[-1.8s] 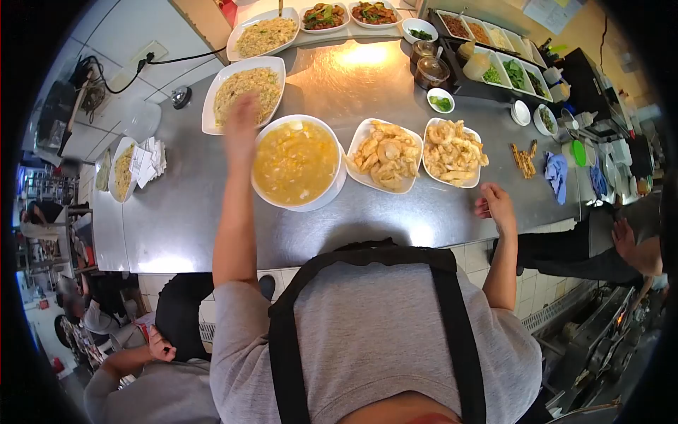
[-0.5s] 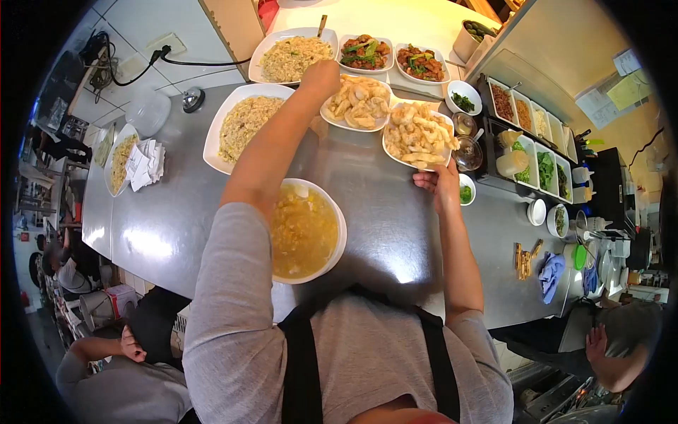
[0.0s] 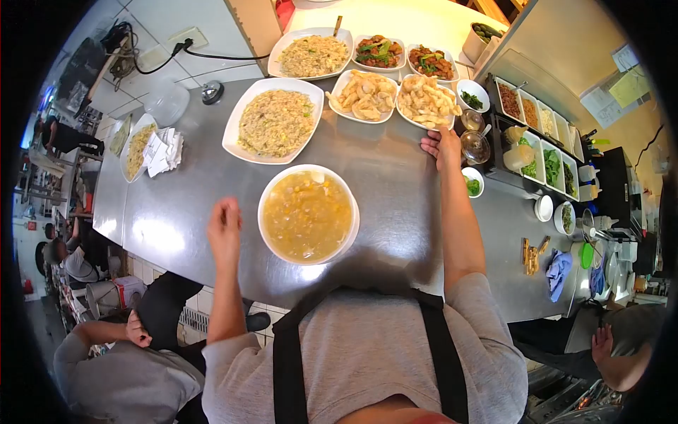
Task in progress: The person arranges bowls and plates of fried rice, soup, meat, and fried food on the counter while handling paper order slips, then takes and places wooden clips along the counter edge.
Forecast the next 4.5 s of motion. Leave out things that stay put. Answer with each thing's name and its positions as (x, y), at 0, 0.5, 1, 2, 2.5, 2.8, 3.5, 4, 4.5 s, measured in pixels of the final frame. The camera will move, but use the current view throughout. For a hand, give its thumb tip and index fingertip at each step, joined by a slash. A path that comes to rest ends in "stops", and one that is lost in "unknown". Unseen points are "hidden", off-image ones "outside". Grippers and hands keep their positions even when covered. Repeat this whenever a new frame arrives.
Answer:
white bowl of yellow soup with saucer: (307, 214) (309, 210) (350, 178) (375, 153) stops
left hand: (235, 205)/(236, 201) (267, 244)/(283, 243) (307, 222)/(318, 219) (275, 211)/(279, 226) (195, 189)/(201, 190) (193, 189)/(196, 190) (192, 182)/(198, 185) stops
right hand: (442, 127)/(437, 127) (370, 212)/(363, 202) (412, 199)/(402, 186) (368, 190)/(371, 203) unknown

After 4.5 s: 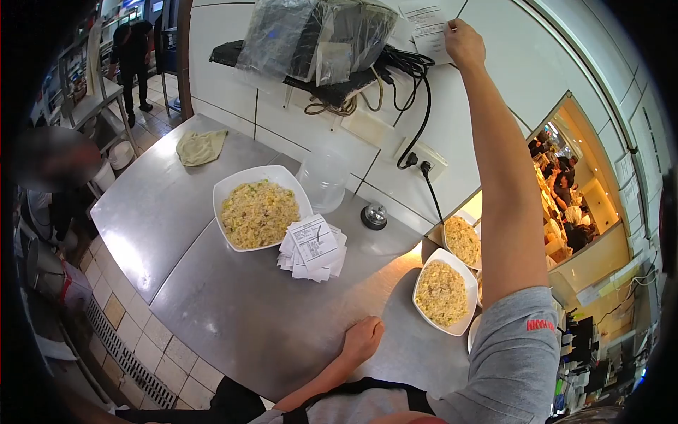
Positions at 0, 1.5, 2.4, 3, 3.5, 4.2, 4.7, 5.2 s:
left hand: (381, 324)/(379, 328) (378, 322)/(375, 326) (369, 326)/(372, 315) (421, 380)/(421, 376) (428, 379)/(422, 377) (483, 412)/(479, 410) outside outside
right hand: (448, 27)/(451, 26) (416, 31)/(425, 35) outside (513, 407)/(520, 398) (520, 401)/(527, 394) (518, 413)/(524, 404) (521, 417)/(526, 409) (521, 416)/(526, 409)

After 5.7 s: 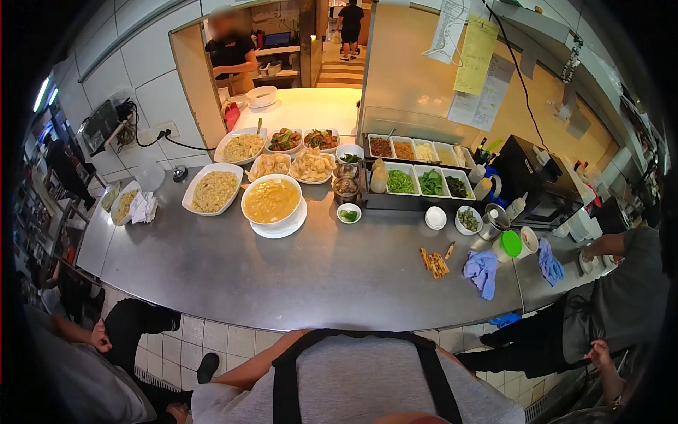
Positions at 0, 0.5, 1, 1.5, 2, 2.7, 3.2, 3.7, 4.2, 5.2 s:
wooden clip: (449, 250) (449, 250) (420, 252) (386, 253) (389, 251) (385, 354) (335, 353) (326, 353) (327, 350) hidden
wooden clip: (426, 258) (426, 258) (426, 258) (366, 276) (361, 282) stops
small bunch of wooden clips: (439, 265) (439, 265) (434, 266) (375, 275) (383, 277) stops
left hand: (321, 341)/(321, 340) (317, 323)/(319, 323) (351, 298)/(352, 299) (344, 304)/(344, 304) (279, 342)/(268, 327) (271, 347)/(269, 343) (267, 350)/(266, 345) (264, 350)/(265, 344) (264, 351)/(265, 345) (253, 347)/(248, 324)
right hand: (393, 343)/(390, 334) (396, 352)/(394, 348) (437, 251)/(448, 240) (367, 279)/(375, 261) (395, 256)/(402, 256) (380, 364)/(378, 365) (331, 362)/(330, 363) (322, 365)/(322, 365) (321, 360)/(321, 361) (344, 348)/(351, 347)

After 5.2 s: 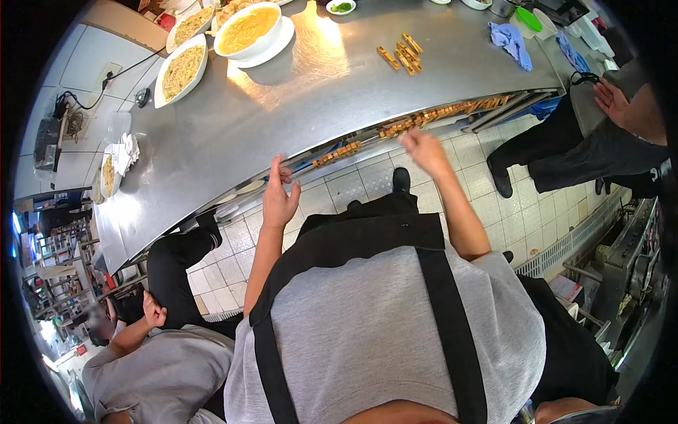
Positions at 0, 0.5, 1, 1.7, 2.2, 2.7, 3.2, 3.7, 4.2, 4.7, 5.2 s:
wooden clip: (388, 57) (384, 60) (393, 142) (376, 136) hidden hidden hidden hidden hidden hidden hidden
wooden clip: (404, 63) (404, 63) (404, 63) (404, 63) (393, 67) (474, 116) (450, 138) (457, 132) (430, 127) (431, 123) hidden
right hand: (402, 136)/(408, 135) (394, 66)/(398, 60) (401, 152)/(401, 150) (419, 101)/(419, 100) (406, 72)/(412, 69) (474, 124)/(477, 123) (455, 149)/(449, 147) (461, 141)/(459, 142) (438, 138)/(435, 139) (440, 133)/(437, 135) (439, 78)/(441, 77)

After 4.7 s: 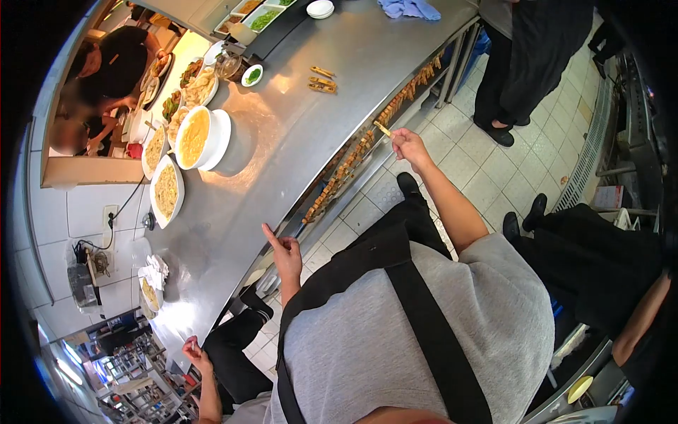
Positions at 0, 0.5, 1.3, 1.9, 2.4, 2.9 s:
wooden clip: (321, 89) (321, 89) (314, 114) (362, 179) (344, 198) (346, 188)
right hand: (391, 134)/(390, 137) (352, 91)/(353, 88) (324, 110)/(325, 105) (366, 188)/(368, 187) (348, 210)/(352, 211) (348, 200)/(351, 203)

